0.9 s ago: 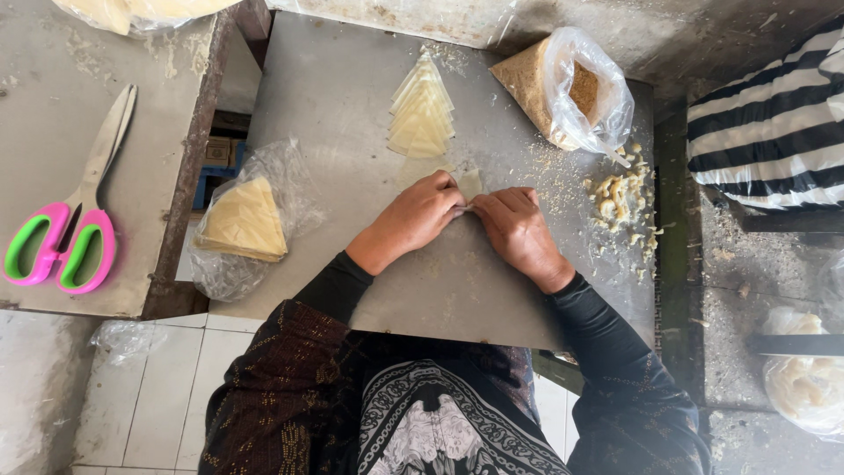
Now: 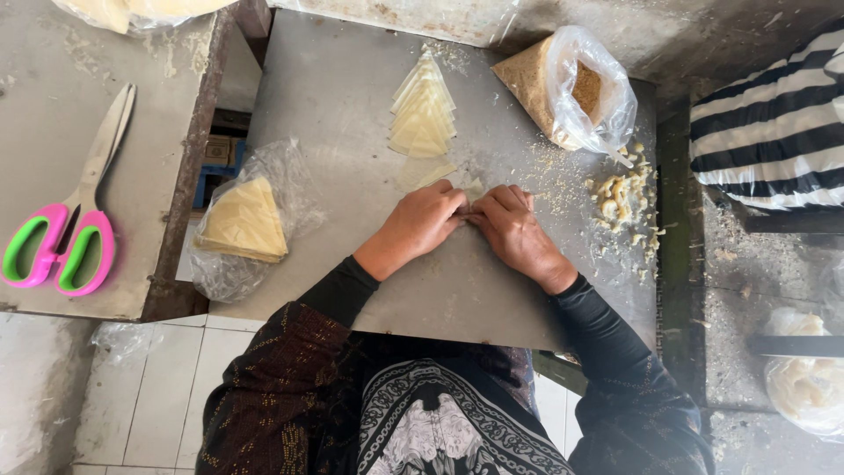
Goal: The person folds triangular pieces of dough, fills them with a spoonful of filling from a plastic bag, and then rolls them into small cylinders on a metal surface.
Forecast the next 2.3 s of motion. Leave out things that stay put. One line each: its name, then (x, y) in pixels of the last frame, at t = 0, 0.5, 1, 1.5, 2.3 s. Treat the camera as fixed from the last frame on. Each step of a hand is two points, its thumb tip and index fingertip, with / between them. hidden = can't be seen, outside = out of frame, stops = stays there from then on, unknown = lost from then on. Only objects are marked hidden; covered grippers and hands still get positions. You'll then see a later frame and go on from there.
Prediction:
left hand: (462, 222)/(457, 210) (463, 211)/(457, 203) (458, 203)/(454, 201) stops
right hand: (473, 220)/(472, 210) (471, 217)/(471, 206) (474, 214)/(475, 202) (473, 210)/(473, 198) (478, 207)/(477, 191)

